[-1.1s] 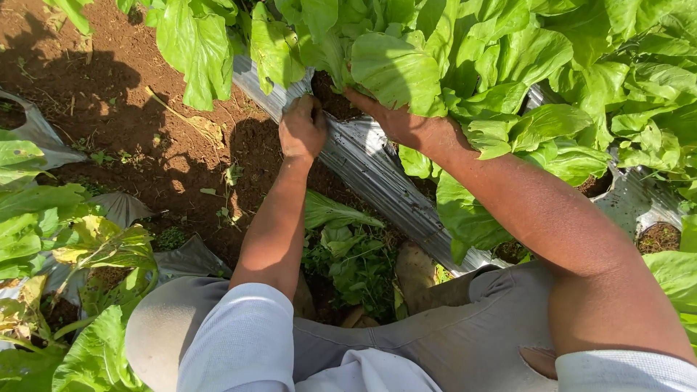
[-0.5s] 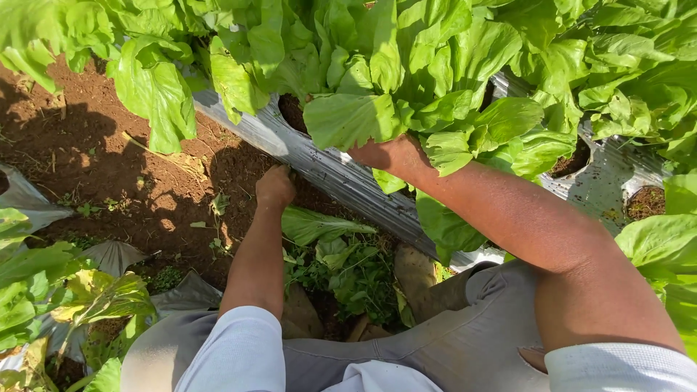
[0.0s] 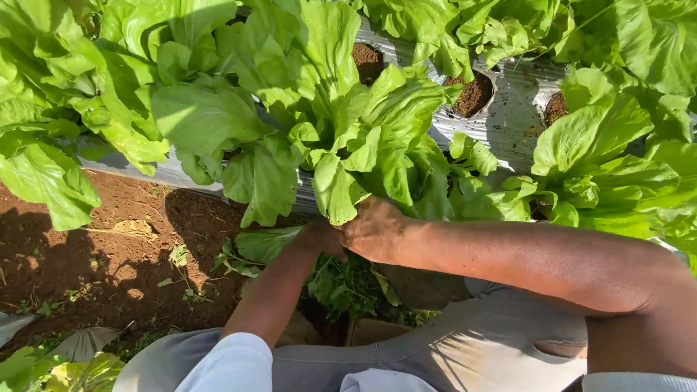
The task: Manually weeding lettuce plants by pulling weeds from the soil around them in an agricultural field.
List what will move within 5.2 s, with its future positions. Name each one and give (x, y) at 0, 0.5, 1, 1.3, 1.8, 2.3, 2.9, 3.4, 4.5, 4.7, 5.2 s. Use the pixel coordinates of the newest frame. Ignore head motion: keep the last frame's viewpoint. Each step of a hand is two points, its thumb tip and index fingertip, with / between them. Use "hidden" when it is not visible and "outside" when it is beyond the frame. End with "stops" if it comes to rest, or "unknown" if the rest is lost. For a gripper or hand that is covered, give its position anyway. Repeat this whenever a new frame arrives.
thin grass-like weed with roots: hidden hidden hidden (577, 34) (577, 34) (552, 31) (539, 35) (404, 180) (407, 158) (392, 172) (395, 211)
left hand: (359, 236)/(348, 236) (425, 167)/(429, 161) (416, 143)/(406, 100) (432, 141)/(423, 97) (470, 143)/(476, 100) (455, 155)/(467, 104) (414, 152)/(421, 105) (381, 151)/(402, 113) (382, 154)/(412, 119) (381, 158)/(409, 121) (391, 157)/(416, 118)
right hand: (327, 214)/(308, 196) (489, 130)/(492, 94) (467, 215)/(451, 206) (466, 122)/(472, 119) (484, 87)/(488, 87) (522, 61)/(517, 59) (525, 61)/(519, 58) (420, 185)/(389, 175) (427, 182)/(426, 185) (406, 173)/(405, 161) (413, 200)/(416, 208)

